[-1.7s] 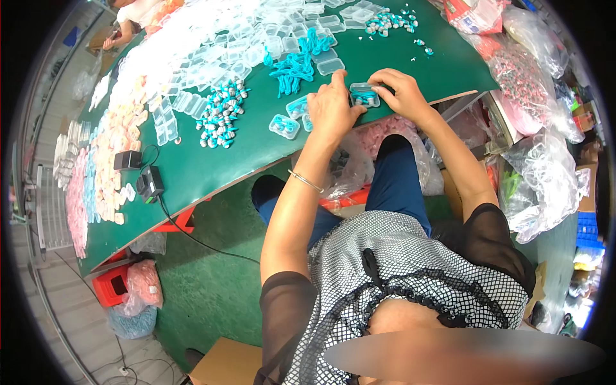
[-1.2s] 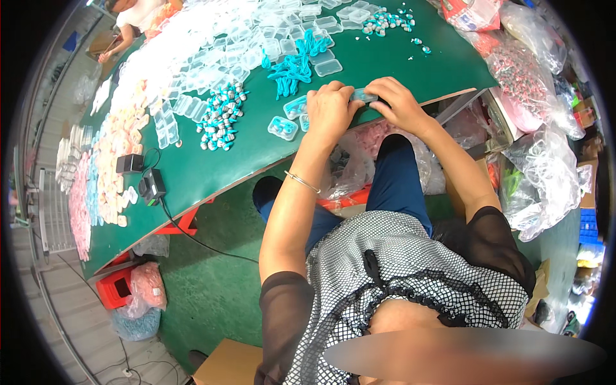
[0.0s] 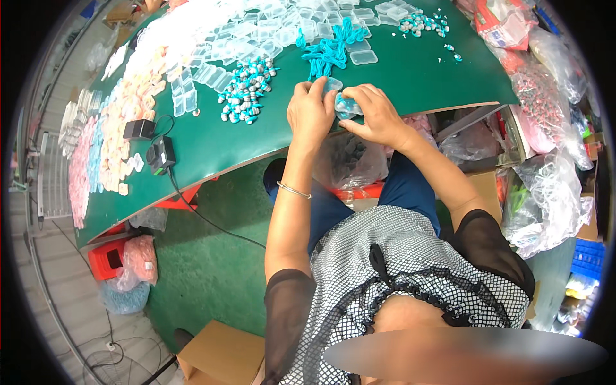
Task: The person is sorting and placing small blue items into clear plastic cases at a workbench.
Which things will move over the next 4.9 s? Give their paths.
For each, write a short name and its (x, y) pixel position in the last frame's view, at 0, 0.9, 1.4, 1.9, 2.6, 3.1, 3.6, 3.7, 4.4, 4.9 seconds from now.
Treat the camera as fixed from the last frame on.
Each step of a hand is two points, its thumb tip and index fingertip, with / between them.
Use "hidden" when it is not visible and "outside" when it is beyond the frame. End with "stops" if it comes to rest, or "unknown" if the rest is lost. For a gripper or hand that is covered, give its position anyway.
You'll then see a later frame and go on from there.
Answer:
clear plastic case: (347, 105) (373, 166) hidden hidden hidden hidden hidden hidden hidden hidden
filled clear plastic case: (331, 88) (354, 160) hidden hidden hidden hidden hidden hidden hidden hidden
filled clear plastic case: (344, 115) (367, 176) hidden hidden hidden hidden hidden hidden hidden hidden
clear plastic case: (361, 53) (361, 53) (361, 53) (361, 53) (363, 76) (370, 99) (365, 94) (361, 96) stops
left hand: (333, 94)/(323, 77) (356, 167)/(352, 152) (341, 164)/(342, 169) (357, 165)/(360, 158) (350, 89)/(347, 71) (351, 111)/(361, 93) (364, 117)/(358, 109) (360, 119)/(354, 110) (273, 89)/(266, 85) (296, 93)/(296, 85)
right hand: (348, 118)/(345, 94) (371, 172)/(369, 156) (353, 168)/(352, 159) (369, 112)/(364, 106) (359, 82)/(357, 68) (378, 30)/(375, 26) (384, 76)/(383, 66) (382, 80)/(379, 67) (397, 84)/(396, 78) (403, 34)/(402, 30)

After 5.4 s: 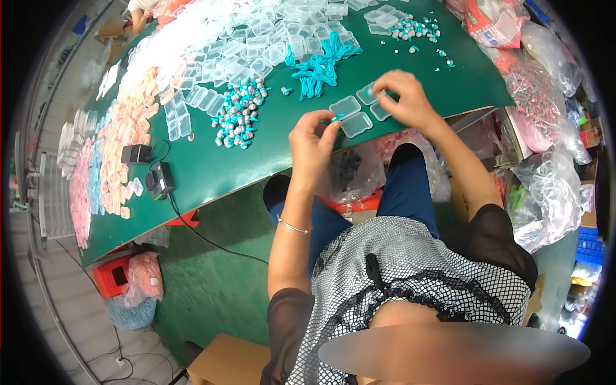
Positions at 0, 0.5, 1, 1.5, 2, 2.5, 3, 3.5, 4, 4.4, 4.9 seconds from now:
clear plastic case: (350, 116) (350, 116) (348, 115) (347, 117) (337, 123) (328, 131) (321, 131) stops
blue and grey earplug: (338, 117) (344, 126) (348, 126) (339, 128) (329, 130) (320, 131) (315, 141) (314, 143) (316, 144) (316, 144) hidden
blue and grey earplug: (371, 92) (355, 123) (359, 123) (354, 124) (350, 132) (331, 131) (324, 145) (321, 143) (324, 142) (324, 142) hidden
coiled blue cord: hidden hidden hidden hidden hidden hidden hidden hidden (330, 78) (321, 107) (316, 140)
left hand: (335, 125)/(330, 117) (348, 131)/(343, 124) (351, 133)/(342, 124) (350, 133)/(341, 129) (325, 119)/(318, 115) (319, 132)/(313, 125) (313, 139)/(306, 139) (316, 147)/(307, 132) (322, 154)/(311, 130) stops
right hand: (380, 93)/(377, 89) (368, 126)/(367, 124) (369, 121)/(366, 116) (361, 123)/(354, 117) (358, 132)/(351, 126) (338, 132)/(333, 123) (330, 145)/(326, 138) (325, 145)/(325, 139) (332, 82)/(331, 75) (338, 109)/(331, 101) (330, 136)/(324, 131)

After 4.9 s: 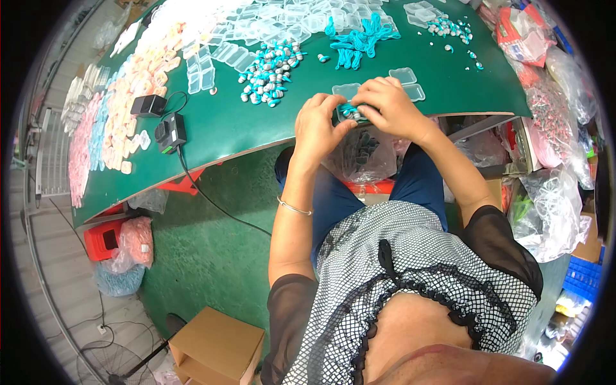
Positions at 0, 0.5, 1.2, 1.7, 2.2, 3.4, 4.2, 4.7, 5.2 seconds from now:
clear plastic case: (349, 103) (353, 109) (347, 105) (337, 104) stops
blue and grey earplug: (322, 58) (322, 58) (322, 58) (322, 68) hidden (402, 92) (400, 92) hidden hidden
blue and grey earplug: hidden hidden hidden (449, 48) (435, 59) (409, 93) (409, 93) hidden hidden
coiled blue cord: hidden hidden hidden hidden hidden hidden (402, 77) (400, 89) (408, 88)
left hand: (352, 125)/(343, 102) (354, 121)/(340, 91) (344, 100)/(339, 87) (321, 69)/(318, 63) (324, 79)/(321, 69) (404, 105)/(402, 82) (401, 103)/(392, 80) (401, 102)/(395, 80) (401, 102)/(397, 84)
right hand: (363, 107)/(357, 101) (365, 104)/(358, 91) (358, 111)/(350, 94) (444, 51)/(442, 45) (439, 61)/(437, 55) (404, 64)/(397, 57) (412, 82)/(410, 73) (412, 90)/(407, 85) (412, 73)/(405, 63)

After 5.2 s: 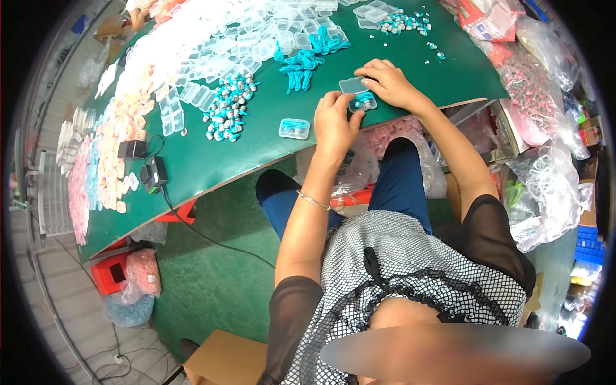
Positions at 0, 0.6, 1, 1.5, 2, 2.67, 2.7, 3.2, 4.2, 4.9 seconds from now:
clear plastic case: (358, 94) (363, 99) (356, 103) (342, 111) (320, 117) stops
clear plastic case: hidden hidden hidden (334, 33) (349, 58) (339, 51) (345, 50) (379, 95) (388, 93) (376, 94)
coiled blue cord: hidden hidden hidden hidden (339, 57) (355, 66) stops
left hand: (359, 113)/(350, 96) (360, 108)/(354, 93) (353, 113)/(349, 100) (340, 125)/(334, 110) (337, 101)/(331, 88) (341, 115)/(338, 109) (341, 115)/(338, 108) (338, 98)/(332, 90) (248, 108)/(243, 101) (245, 102)/(244, 96)
right hand: (366, 81)/(358, 71) (370, 107)/(365, 92) (363, 106)/(356, 96) (343, 39)/(338, 28) (365, 58)/(361, 44) (350, 43)/(341, 32) (356, 41)/(347, 30) (375, 74)/(368, 66) (390, 109)/(399, 107) (438, 57)/(436, 51)

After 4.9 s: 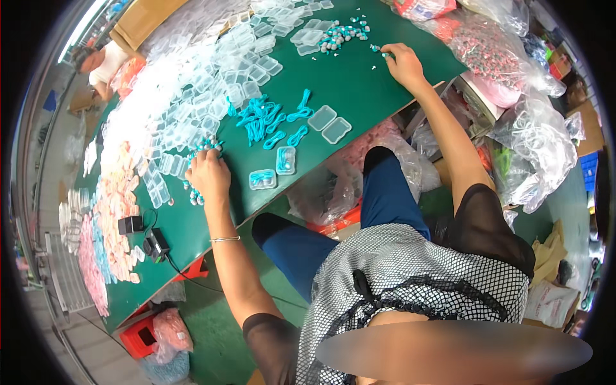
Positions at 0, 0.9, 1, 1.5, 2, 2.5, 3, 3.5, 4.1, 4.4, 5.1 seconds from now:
clear plastic case: (329, 124) (329, 124) (329, 124) (330, 123) (329, 124) (327, 124) (326, 124) (328, 124) (334, 130) (334, 136) (243, 174)
blue and grey earplug: (385, 55) (339, 124) (339, 128) (339, 126) (337, 129) hidden hidden hidden hidden hidden hidden
coiled blue cord: (305, 98) (305, 98) (305, 98) (305, 98) (305, 98) (318, 98) (330, 128) (334, 127) hidden hidden hidden
left hand: (218, 160)/(215, 155) (332, 130)/(331, 122) (334, 130)/(333, 123) (334, 129)/(329, 125) (338, 140)/(326, 130) (339, 142)/(332, 127) (340, 141)/(323, 119) (341, 142)/(324, 122) (334, 136)/(327, 129) (337, 145)/(327, 133) (248, 183)/(235, 170)
right hand: (385, 57)/(382, 51) (343, 126)/(340, 118) (344, 129)/(340, 120) (343, 126)/(339, 120) (327, 101)/(317, 94) (333, 97)/(326, 92) (342, 125)/(336, 121) (331, 111)/(323, 103) (342, 132)/(334, 123) (327, 83)/(318, 74) (333, 85)/(327, 82)

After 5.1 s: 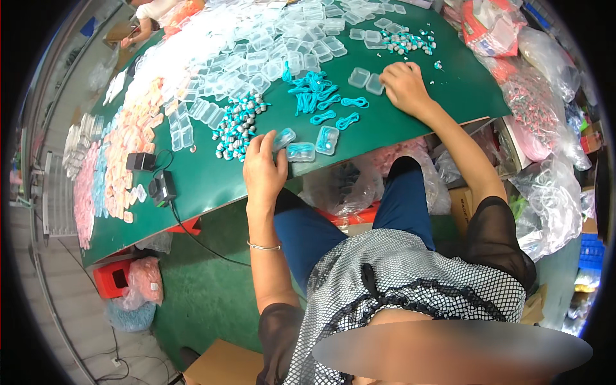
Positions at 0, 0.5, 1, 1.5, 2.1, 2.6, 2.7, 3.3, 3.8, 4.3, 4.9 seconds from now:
clear plastic case: (367, 81) (377, 108) (376, 112) (376, 112) (383, 118) stops
blue and grey earplug: hidden hidden (267, 106) (368, 114) (377, 126) (378, 128) (379, 129) (379, 129) hidden hidden hidden
blue and grey earplug: hidden hidden (404, 57) (396, 74) (386, 130) (383, 129) (386, 130) (386, 130) hidden hidden hidden
coiled blue cord: (354, 102) (354, 102) (354, 102) (354, 102) (354, 102) (354, 102) (354, 102) (377, 98) (380, 125) stops
left hand: (281, 150)/(272, 134) (259, 121)/(253, 112) (266, 109)/(262, 103) (364, 116)/(364, 108) (376, 133)/(371, 121) (378, 138)/(371, 122) (378, 138)/(371, 120) (376, 139)/(369, 120) (375, 137)/(378, 108) (376, 138)/(376, 115) (373, 137)/(371, 122)
right hand: (389, 84)/(385, 80) (387, 123)/(386, 117) (402, 63)/(401, 58) (400, 73)/(398, 67) (386, 125)/(389, 121) (388, 127)/(394, 126) (389, 117)/(393, 116) (384, 103)/(381, 95) (387, 121)/(387, 116) (392, 124)/(388, 119) (393, 134)/(387, 122)

